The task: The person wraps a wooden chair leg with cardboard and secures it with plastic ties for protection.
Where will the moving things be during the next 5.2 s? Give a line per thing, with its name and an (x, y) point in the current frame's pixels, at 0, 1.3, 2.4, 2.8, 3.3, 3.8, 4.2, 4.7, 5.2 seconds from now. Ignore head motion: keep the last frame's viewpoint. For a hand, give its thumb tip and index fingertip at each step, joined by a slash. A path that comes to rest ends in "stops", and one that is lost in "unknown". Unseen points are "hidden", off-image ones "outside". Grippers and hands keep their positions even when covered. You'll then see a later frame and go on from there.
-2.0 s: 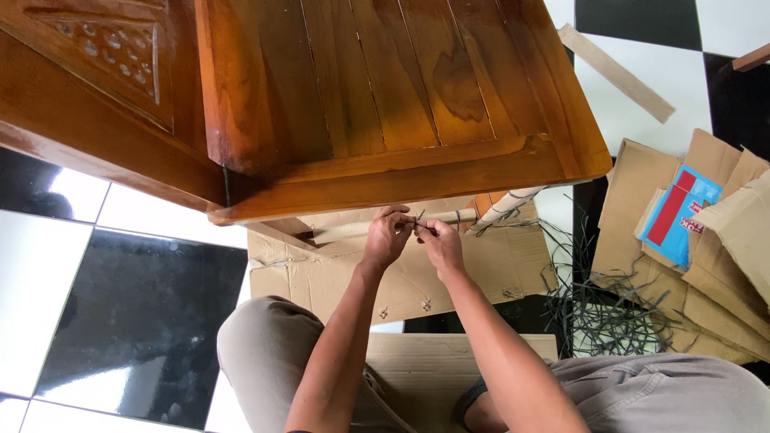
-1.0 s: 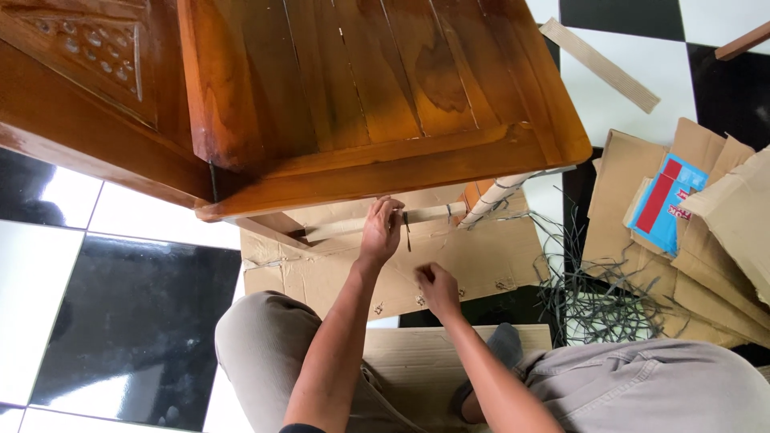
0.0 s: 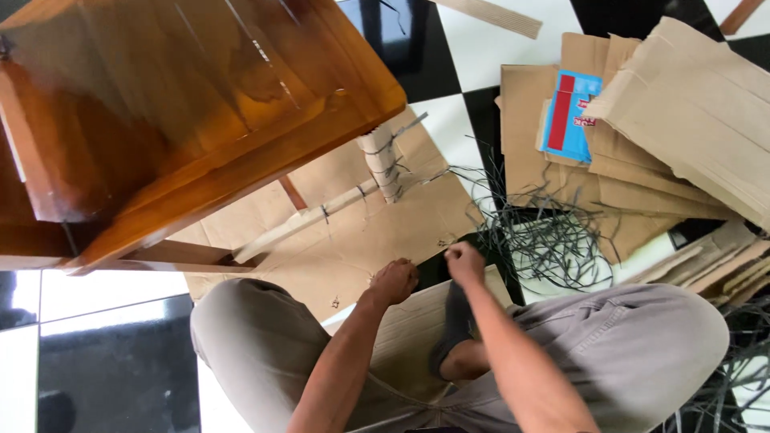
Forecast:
black plastic tie: hidden (409, 239) (385, 242) (390, 242) (360, 251) (336, 248) (334, 251) (328, 251) (324, 247)
left hand: (416, 281)/(413, 279) (401, 256)/(398, 251) (387, 248)/(388, 249) (387, 272)/(387, 268) (296, 239)/(288, 218) (299, 226)/(295, 220) (285, 213)/(283, 218) (274, 204)/(275, 210) (285, 209)/(285, 206)
right hand: (448, 252)/(450, 250) (410, 265)/(398, 257) (419, 247)/(419, 243) (381, 247)/(383, 251) (357, 260)/(357, 264) (336, 254)/(339, 255) (313, 229)/(320, 229) (309, 228)/(315, 233) (308, 235)/(312, 236)

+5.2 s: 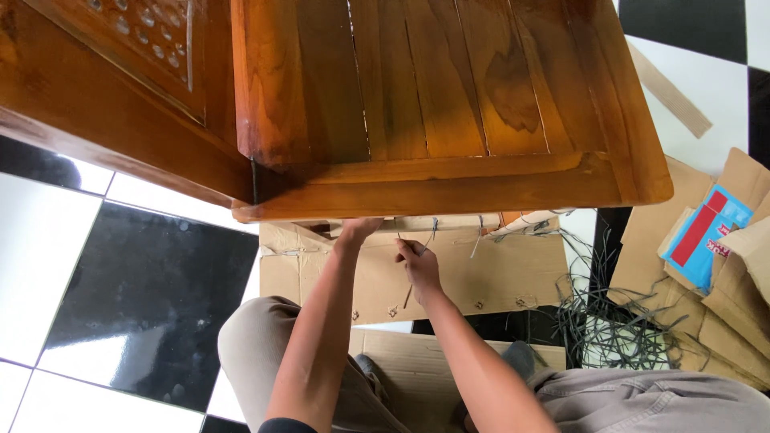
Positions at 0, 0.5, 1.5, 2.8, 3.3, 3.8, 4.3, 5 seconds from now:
black plastic tie: (407, 262) (406, 259) (394, 221) (399, 235) (404, 243) (404, 230) stops
left hand: (382, 204)/(382, 201) (396, 224)/(390, 226) (404, 230)/(404, 230) (397, 226)/(394, 225) (401, 230)/(404, 226) stops
right hand: (398, 243)/(397, 244) (408, 272)/(403, 277) (403, 210)/(408, 215) (395, 246)/(395, 259) (404, 262)/(407, 265) (404, 241)/(405, 244) (407, 231)/(418, 228) (406, 232)/(407, 230)

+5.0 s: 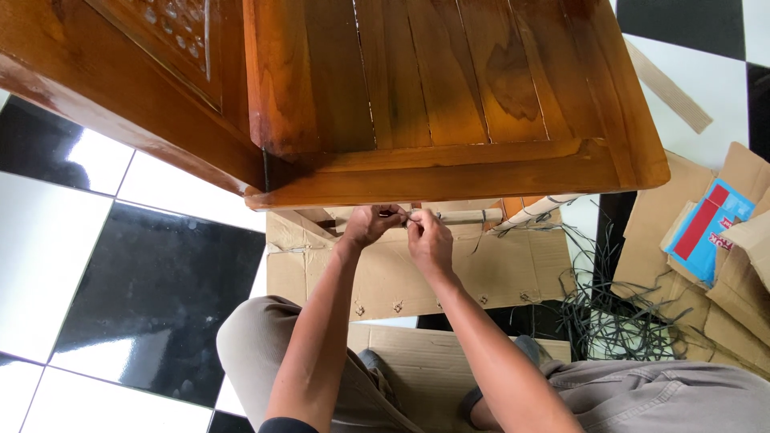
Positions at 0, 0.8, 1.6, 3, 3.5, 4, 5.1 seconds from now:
left hand: (403, 222)/(404, 217) (404, 219)/(403, 217) (404, 223)/(405, 220) (393, 206)/(385, 217) (399, 209)/(402, 206) (397, 220)/(400, 213) (397, 220)/(397, 215)
right hand: (410, 223)/(410, 221) (409, 224)/(405, 223) (413, 218)/(411, 216) (408, 237)/(407, 238) (402, 219)/(402, 213) stops

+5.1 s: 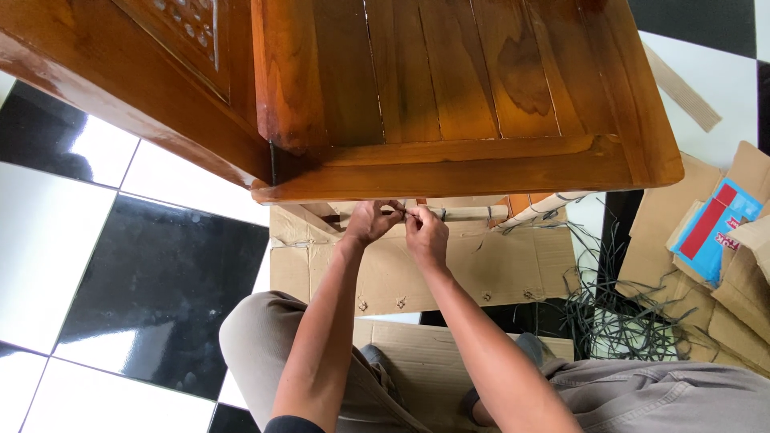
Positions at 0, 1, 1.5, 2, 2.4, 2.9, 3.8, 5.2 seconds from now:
left hand: (403, 217)/(403, 212) (401, 215)/(399, 212) (401, 218)/(402, 215) (400, 214)/(400, 213) (399, 212)/(399, 212) (397, 210)/(398, 207) (394, 238)/(372, 206) (466, 292)/(464, 275)
right hand: (409, 217)/(406, 215) (407, 217)/(405, 215) (406, 217)/(405, 214) (410, 230)/(414, 229) (410, 239)/(412, 239) (402, 250)/(403, 251) (457, 300)/(455, 297) (473, 289)/(467, 271)

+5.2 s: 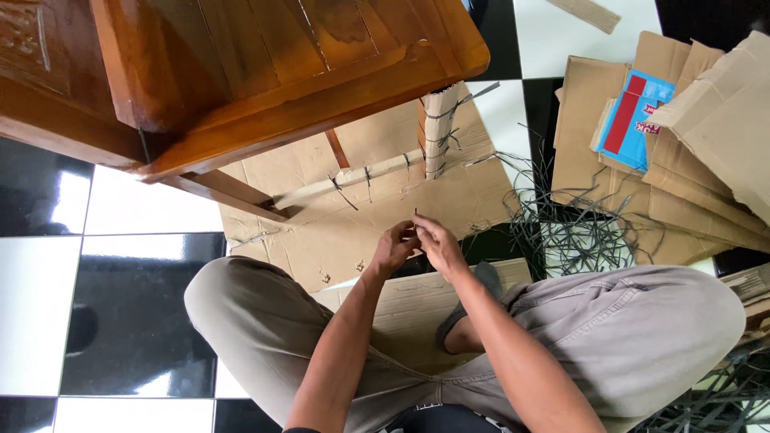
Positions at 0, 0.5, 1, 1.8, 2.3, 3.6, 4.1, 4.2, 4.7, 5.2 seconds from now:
wooden chair: (247, 72) (247, 72) (247, 72) (247, 72) (247, 72) (288, 61) (273, 62) (274, 64) (247, 74) (247, 74)
black plastic tie: (415, 226) (414, 237) (402, 233) (384, 219) hidden hidden hidden hidden hidden (359, 202)
left hand: (421, 238)/(418, 224) (416, 225)/(415, 225) (403, 222)/(404, 224) (378, 212)/(379, 216) (293, 185)/(291, 184) (283, 177)/(263, 170) (285, 187)/(274, 184) (288, 188)/(267, 186) (332, 201)/(329, 180) (330, 199)/(327, 187)
right hand: (420, 230)/(412, 217) (450, 209)/(451, 193) (493, 211)/(498, 200) (405, 231)/(410, 233) (437, 132)/(467, 112) (443, 43)/(467, 21) (432, 32)/(455, 21) (429, 34)/(459, 24) (357, 183)/(369, 195) (357, 198)/(357, 208)

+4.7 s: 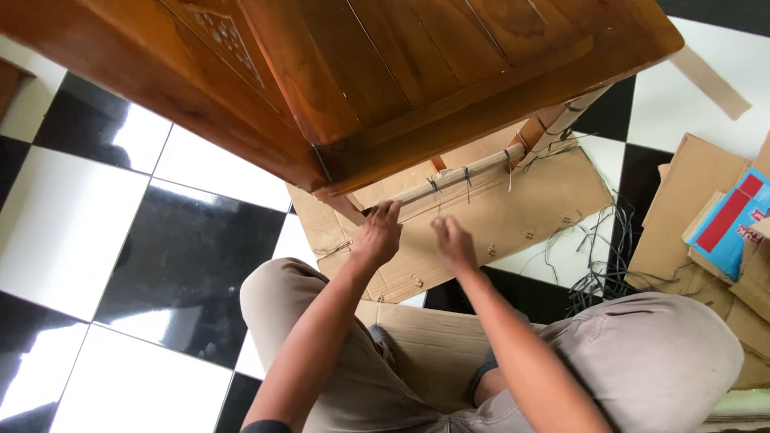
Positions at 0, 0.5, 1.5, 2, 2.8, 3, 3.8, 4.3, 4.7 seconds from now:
black plastic tie: hidden (419, 230) (407, 238) (403, 241) (394, 221) (396, 205) (398, 198) (397, 206) (397, 212)
left hand: (398, 227)/(401, 204) (389, 215)/(391, 203) (374, 199)/(376, 198) (381, 186)/(379, 187) (382, 203)/(380, 199) (390, 204)/(388, 194) (400, 203)/(397, 193) (392, 204)/(388, 206) (391, 204)/(388, 201)
right hand: (430, 219)/(435, 232) (419, 227)/(415, 235) (406, 209)/(403, 208) (396, 211)/(396, 204) (393, 215)/(389, 219) (397, 188)/(396, 203) (396, 170)/(394, 184) (410, 200)/(404, 212) (394, 208)/(391, 194)

